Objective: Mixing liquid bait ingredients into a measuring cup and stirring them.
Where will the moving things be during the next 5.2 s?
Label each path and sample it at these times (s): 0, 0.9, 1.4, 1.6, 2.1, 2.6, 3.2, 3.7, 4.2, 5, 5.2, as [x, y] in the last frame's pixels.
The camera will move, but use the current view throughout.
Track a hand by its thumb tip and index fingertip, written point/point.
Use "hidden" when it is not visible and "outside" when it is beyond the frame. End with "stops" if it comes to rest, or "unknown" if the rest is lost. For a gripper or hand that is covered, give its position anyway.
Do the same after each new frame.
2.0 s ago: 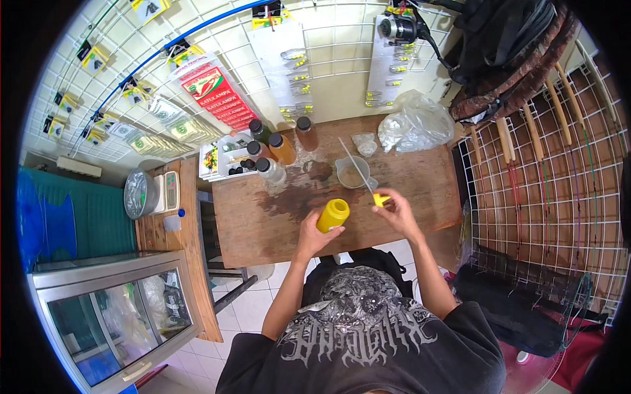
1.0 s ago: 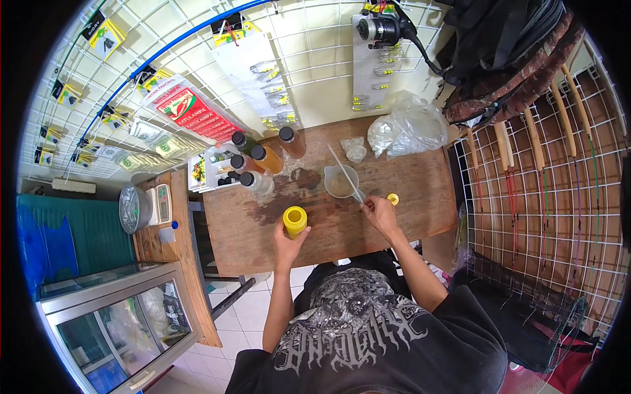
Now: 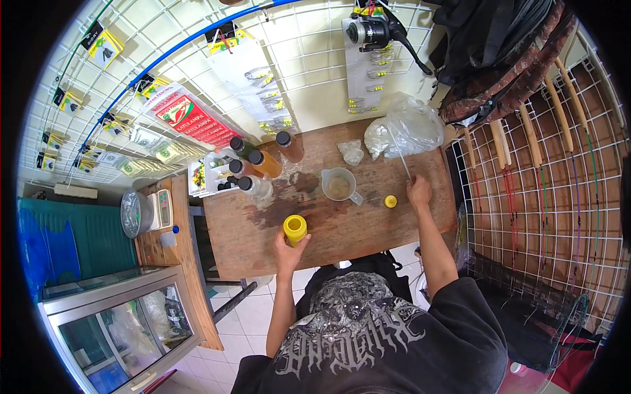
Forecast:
yellow squeeze bottle: [295, 230] [293, 226] [294, 218] [300, 218] [313, 220] [321, 221] [322, 220] [323, 218] [323, 219] [316, 218] [308, 213]
clear measuring cup: [339, 184] [339, 184] [345, 190] [341, 196] [335, 211] [334, 214] [326, 216] [322, 219] [317, 219] [324, 214] [335, 191]
left hand: [307, 236]/[293, 225] [304, 231]/[290, 221] [306, 223]/[287, 209] [310, 224]/[292, 209] [322, 229]/[306, 210] [327, 234]/[314, 212] [329, 231]/[316, 210] [331, 229]/[318, 208] [333, 228]/[319, 207] [326, 226]/[310, 208] [322, 221]/[306, 205]
right hand: [408, 181]/[413, 179] [360, 203]/[370, 190] [371, 196]/[373, 184] [373, 196]/[374, 183] [374, 201]/[365, 185] [366, 205]/[352, 188] [351, 210]/[334, 193] [344, 214]/[328, 197] [333, 220]/[319, 208] [359, 200]/[347, 181] [374, 183]/[371, 167]

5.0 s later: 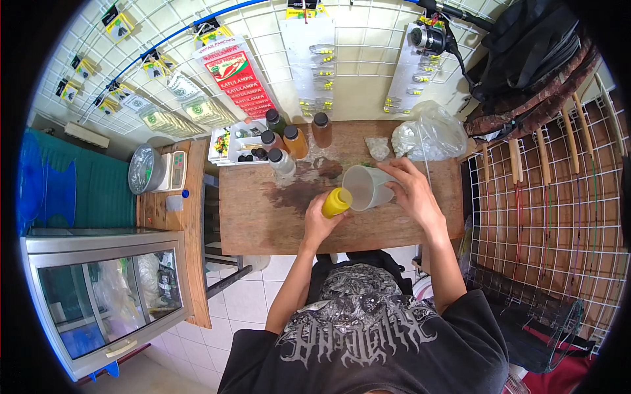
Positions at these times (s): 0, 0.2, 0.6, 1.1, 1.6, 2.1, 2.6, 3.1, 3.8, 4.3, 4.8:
yellow squeeze bottle: [336, 203] [330, 197] [328, 199] [335, 203] [350, 210] [346, 216] [342, 215] [345, 218] [344, 210] [339, 203] [318, 157]
yellow nozzle cap: [406, 198] [406, 198] [405, 200] [404, 201] [367, 204] [366, 212] [368, 216] [365, 211] [362, 204] [366, 205] [320, 152]
clear measuring cup: [368, 187] [370, 174] [377, 165] stops
left hand: [344, 212]/[332, 193] [341, 207]/[328, 189] [338, 207]/[325, 190] [342, 212]/[329, 193] [353, 222]/[347, 198] [347, 229]/[346, 206] [346, 228]/[350, 204] [348, 230]/[347, 204] [345, 224]/[345, 199] [344, 216]/[348, 192] [328, 165]/[314, 151]
right hand: [388, 188]/[381, 167] [399, 177]/[399, 162] [394, 181]/[399, 170] [401, 208]/[407, 196] [370, 212]/[368, 194] [361, 215]/[369, 208] [370, 212]/[377, 209] [366, 219]/[372, 204] [359, 214]/[365, 200] [364, 205]/[372, 207] [412, 195]/[420, 190]

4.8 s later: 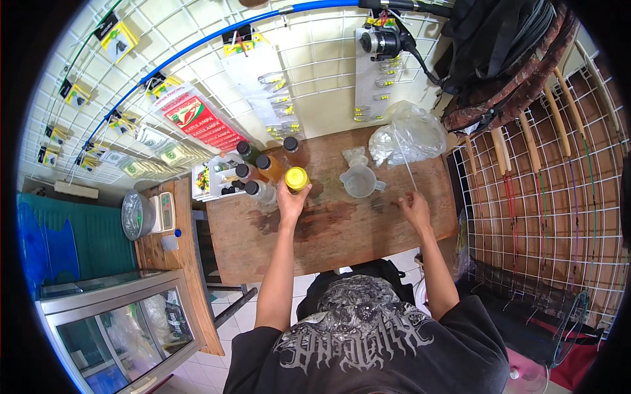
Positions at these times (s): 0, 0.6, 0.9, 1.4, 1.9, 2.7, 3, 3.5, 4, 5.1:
thin stirring rod: [407, 166] [407, 166] [407, 166] [407, 166] [407, 166] [407, 166] [407, 166] [407, 166] [407, 166] [385, 164]
clear measuring cup: [359, 181] [359, 181] [350, 177] [334, 173] stops
large clear plastic bag of vials: [417, 133] [417, 133] [417, 133] [417, 133] [417, 133] [417, 133] [417, 133] [417, 145] stops
left hand: [309, 186]/[293, 174] [314, 207]/[296, 202] [329, 206]/[321, 199] [324, 210]/[315, 201] [318, 223]/[314, 216] [379, 143]/[377, 135] [385, 139]/[382, 132] [378, 186]/[379, 181] [373, 190]/[374, 179] [368, 183]/[362, 175]
right hand: [400, 200]/[407, 194] [397, 196]/[403, 184] [367, 202]/[367, 191] [362, 177]/[362, 169] [366, 170]/[367, 167] [400, 220]/[404, 211] [421, 217]/[424, 210] [418, 141]/[415, 136] [425, 149]/[428, 152] [391, 197]/[394, 191]

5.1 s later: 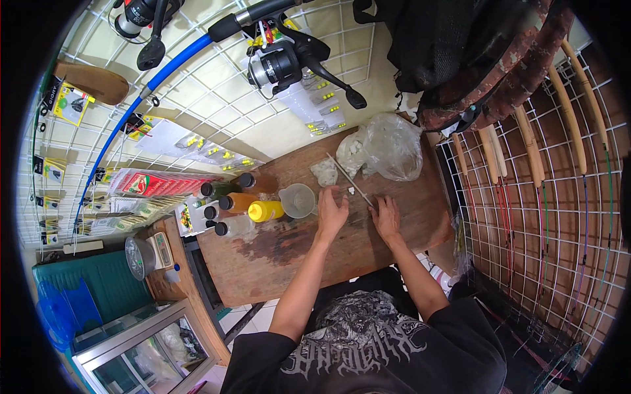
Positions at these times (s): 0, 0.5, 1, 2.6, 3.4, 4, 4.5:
thin stirring rod: [351, 181] [354, 195] stops
small clear vial: hidden hidden hidden hidden [407, 172] [384, 194] [392, 189]
left hand: [343, 197]/[336, 188] [380, 160]/[367, 158] [358, 158]/[363, 156] [384, 171]/[386, 162] [355, 215]/[357, 211] [327, 243]/[330, 237] [287, 245]/[277, 236]
right hand: [373, 205]/[376, 198] [409, 151]/[415, 146] [422, 156]/[411, 151] [394, 177]/[400, 140] [408, 170]/[409, 165] [381, 200]/[386, 187] [397, 224]/[411, 210]

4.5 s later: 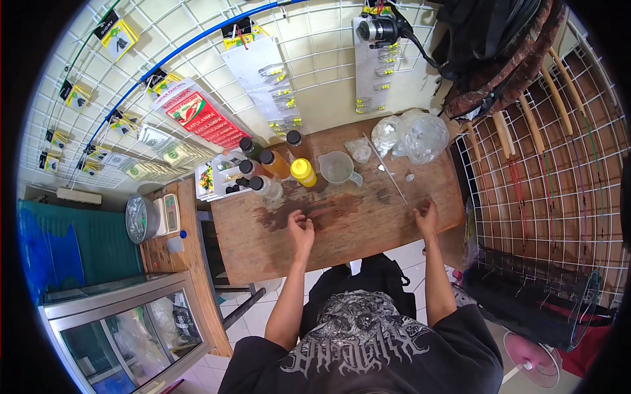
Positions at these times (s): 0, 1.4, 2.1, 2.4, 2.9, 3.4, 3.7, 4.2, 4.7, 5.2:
yellow squeeze bottle: [304, 173] [290, 216] [309, 193] [320, 187] [324, 183] [300, 158] [305, 142] [321, 116] [327, 105] [332, 102]
yellow nozzle cap: [300, 167] [286, 202] [324, 176] [341, 174] [351, 168] [341, 171] [342, 165] [351, 147] [353, 140] [356, 140]
small clear vial: [409, 177] [350, 195] [373, 177] [361, 168] [366, 164] [355, 177] [352, 175] [354, 162] [354, 158] [355, 156]
left hand: [309, 220]/[299, 211] [304, 223]/[283, 216] [313, 208]/[296, 190] [317, 204]/[305, 182] [318, 201]/[306, 175] [284, 159]/[276, 146] [286, 135]/[290, 128] [305, 110]/[315, 103] [314, 99]/[325, 96] [320, 97]/[332, 94]
right hand: [413, 209]/[426, 197] [350, 202]/[351, 191] [373, 187]/[374, 175] [364, 176]/[361, 159] [368, 171]/[363, 157] [353, 183]/[352, 172] [350, 179]/[349, 169] [354, 164]/[349, 155] [357, 159]/[348, 155] [358, 156]/[348, 153]

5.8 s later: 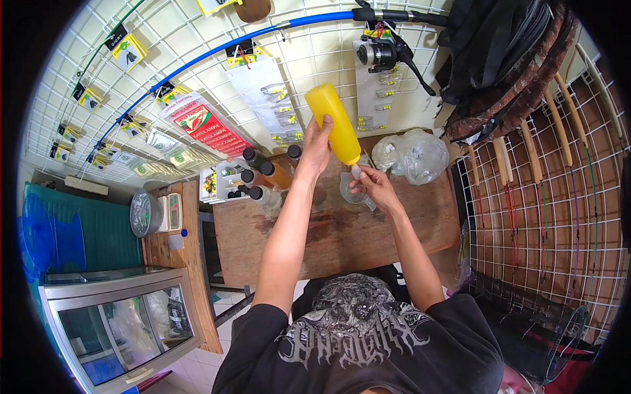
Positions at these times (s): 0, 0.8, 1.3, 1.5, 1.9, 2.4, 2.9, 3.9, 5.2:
yellow squeeze bottle: [333, 123] [334, 125] [332, 125] [333, 125] [333, 125] [332, 125] [331, 126] [331, 153] [322, 174]
yellow nozzle cap: [353, 161] [354, 162] [353, 162] [354, 162] [354, 162] [354, 163] [354, 162] [358, 165] [318, 169]
small clear vial: [356, 172] [356, 174] [356, 173] [355, 173] [355, 173] [356, 173] [355, 173] [366, 181] [397, 187]
left hand: [325, 115]/[336, 112] [327, 116]/[337, 112] [326, 116]/[336, 112] [326, 116]/[335, 111] [327, 117]/[335, 112] [326, 117]/[336, 113] [321, 117]/[335, 115] [316, 142]/[330, 143] [306, 180]/[328, 181]
right hand: [359, 173]/[349, 168] [359, 174]/[350, 169] [359, 175]/[349, 169] [359, 174]/[349, 168] [359, 175]/[349, 168] [359, 175]/[350, 168] [359, 176]/[350, 168] [370, 183]/[359, 177] [402, 189]/[394, 182]

